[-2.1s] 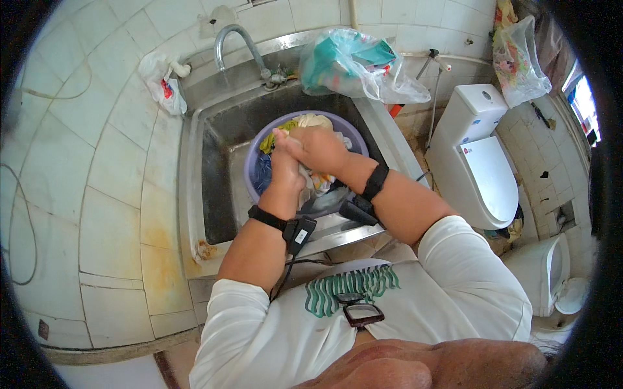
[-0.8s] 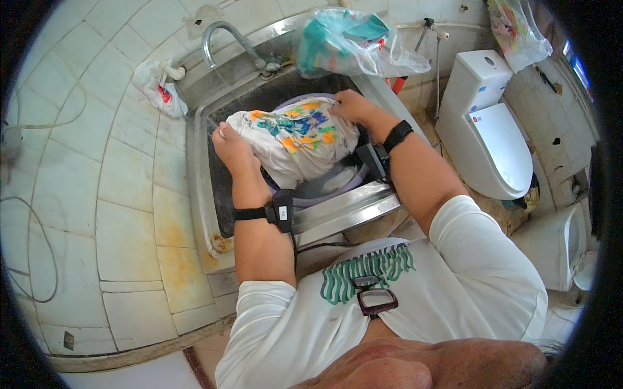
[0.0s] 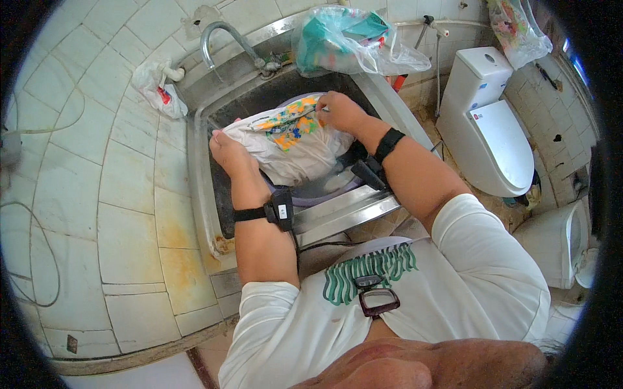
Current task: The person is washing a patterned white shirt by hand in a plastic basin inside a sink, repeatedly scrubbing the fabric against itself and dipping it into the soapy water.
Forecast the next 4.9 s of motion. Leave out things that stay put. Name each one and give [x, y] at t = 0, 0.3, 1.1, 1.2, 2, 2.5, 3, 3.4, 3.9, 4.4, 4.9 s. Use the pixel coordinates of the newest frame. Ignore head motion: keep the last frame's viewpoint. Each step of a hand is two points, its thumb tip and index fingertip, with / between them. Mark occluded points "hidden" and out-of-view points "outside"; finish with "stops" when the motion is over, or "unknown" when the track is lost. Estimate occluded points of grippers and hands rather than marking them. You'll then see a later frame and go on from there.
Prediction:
white shirt with colorful print: [290, 139] [293, 138] [297, 139] [297, 138] [294, 131] [291, 115] [306, 121] [305, 125] [314, 143] stops
left hand: [214, 133]/[227, 124] [222, 128]/[223, 127] [247, 136]/[232, 132] [249, 135]/[235, 132] [232, 126]/[225, 119] [219, 121]/[217, 114] [270, 123]/[251, 108] [252, 118]/[249, 117] [315, 157]/[314, 163] [319, 172]/[316, 174] [286, 119]/[292, 116]
right hand: [321, 116]/[321, 109] [326, 119]/[332, 111] [334, 113]/[333, 111] [335, 105]/[336, 106] [328, 94]/[330, 88] [328, 67]/[323, 63] [336, 69]/[333, 67] [330, 79]/[327, 79] [342, 157]/[341, 153] [350, 174]/[354, 168] [323, 149]/[326, 140]

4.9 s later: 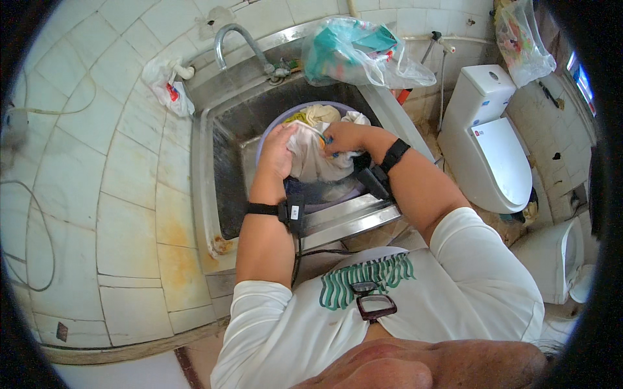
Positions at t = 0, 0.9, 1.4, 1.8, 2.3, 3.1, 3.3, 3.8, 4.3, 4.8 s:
white shirt with colorful print: [317, 151] [330, 154] [329, 151] [329, 150] [329, 152] [327, 158] stops
left hand: [292, 126]/[298, 123] [295, 119]/[314, 118] [294, 122]/[315, 118] [296, 121]/[317, 117] [300, 121]/[321, 117] [292, 124]/[312, 122] stops
right hand: [326, 157]/[330, 148] [301, 118]/[310, 120] [304, 118]/[313, 119] [305, 115]/[312, 117] [307, 118]/[312, 116] [299, 133]/[306, 131] [295, 134]/[301, 130] [292, 144]/[298, 138] [293, 141]/[297, 138] [297, 130]/[303, 129]

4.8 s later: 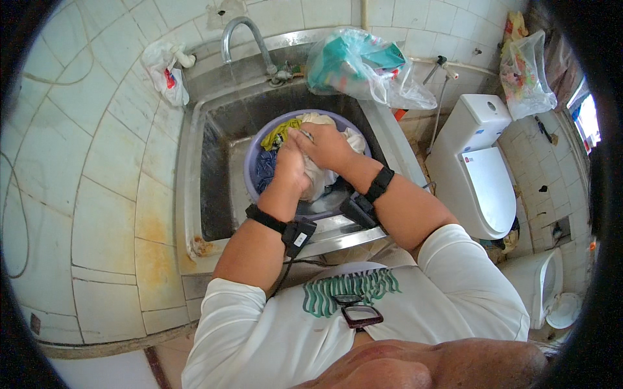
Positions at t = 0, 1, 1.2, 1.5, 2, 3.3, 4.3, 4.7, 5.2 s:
white shirt with colorful print: [320, 168] [319, 165] [319, 165] [318, 165] [316, 160] [303, 164] [315, 164] stops
left hand: [290, 128]/[312, 129] [291, 125]/[312, 128] [288, 126]/[309, 127] [293, 127]/[311, 128] [304, 132]/[303, 133] [263, 124]/[266, 124] [303, 183]/[304, 185] [300, 158]/[298, 160] [279, 127]/[293, 125]
right hand: [294, 136]/[299, 135] [300, 129]/[303, 129] [298, 129]/[301, 132] [298, 127]/[301, 130] [318, 110]/[324, 123] [321, 150]/[314, 141] [345, 187]/[334, 185] [322, 125]/[319, 126] [290, 140]/[292, 133]

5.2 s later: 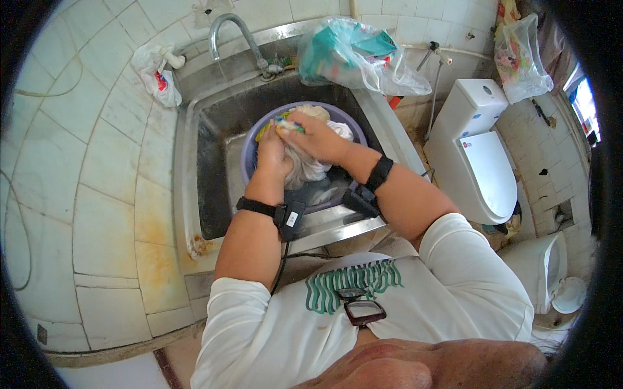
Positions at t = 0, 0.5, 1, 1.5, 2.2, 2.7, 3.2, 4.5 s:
white shirt with colorful print: [308, 156] [315, 154] [315, 156] [316, 160] [316, 154] [316, 151] [297, 143] [299, 132]
left hand: [273, 121]/[288, 119] [295, 122]/[313, 122] [285, 124]/[305, 121] [281, 125]/[301, 123] [295, 119]/[316, 120] [305, 125]/[310, 126] [259, 113]/[260, 112] [245, 112]/[242, 115]
right hand: [285, 134]/[286, 126] [295, 118]/[305, 116] [288, 128]/[295, 125] [281, 145]/[292, 140] [292, 118]/[301, 121] [304, 113]/[311, 114] [315, 126]/[318, 119] [336, 90]/[335, 83]

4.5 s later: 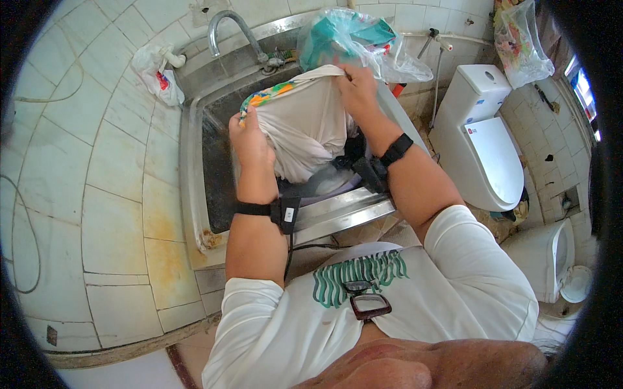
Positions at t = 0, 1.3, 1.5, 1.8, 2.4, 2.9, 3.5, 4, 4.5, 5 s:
white shirt with colorful print: [303, 124] [319, 155] [315, 146] [315, 144] [303, 146] [318, 153] [319, 152] [319, 147] [323, 144] [319, 141]
left hand: [247, 106]/[245, 109] [311, 172]/[315, 164] [315, 185]/[322, 177] [315, 184]/[317, 178] [264, 112]/[272, 107] [284, 117]/[299, 113] [280, 112]/[302, 108] [289, 113]/[307, 111] [299, 110]/[314, 109] [290, 107]/[299, 107]
right hand: [337, 80]/[336, 73] [338, 172]/[326, 169] [339, 176]/[331, 173] [338, 174]/[331, 172] [320, 139]/[319, 136] [287, 136]/[290, 129] [285, 132]/[295, 123] [295, 115]/[304, 117] [305, 104]/[313, 109] [304, 103]/[312, 105]

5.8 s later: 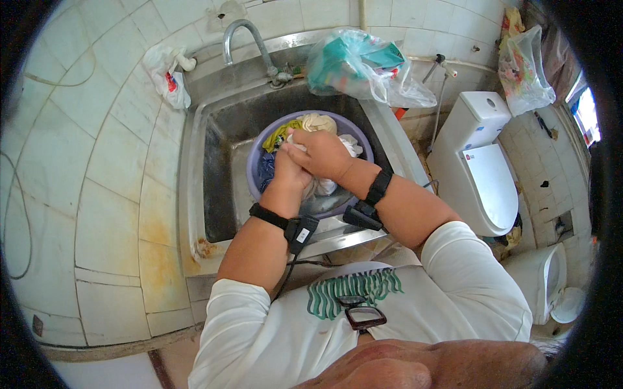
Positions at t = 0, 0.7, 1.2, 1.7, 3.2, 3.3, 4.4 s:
white shirt with colorful print: [322, 169] [321, 170] [319, 169] [321, 167] [313, 157] [315, 155] [318, 171]
left hand: [293, 129]/[310, 127] [291, 128]/[311, 127] [286, 127]/[304, 128] [295, 130]/[313, 129] [285, 130]/[296, 129] [293, 128]/[305, 128] [294, 127]/[313, 126]
right hand: [290, 146]/[299, 143] [294, 143]/[301, 140] [295, 136]/[303, 139] [298, 136]/[303, 135] [315, 114]/[321, 114] [317, 109]/[324, 110] [293, 129]/[304, 131]

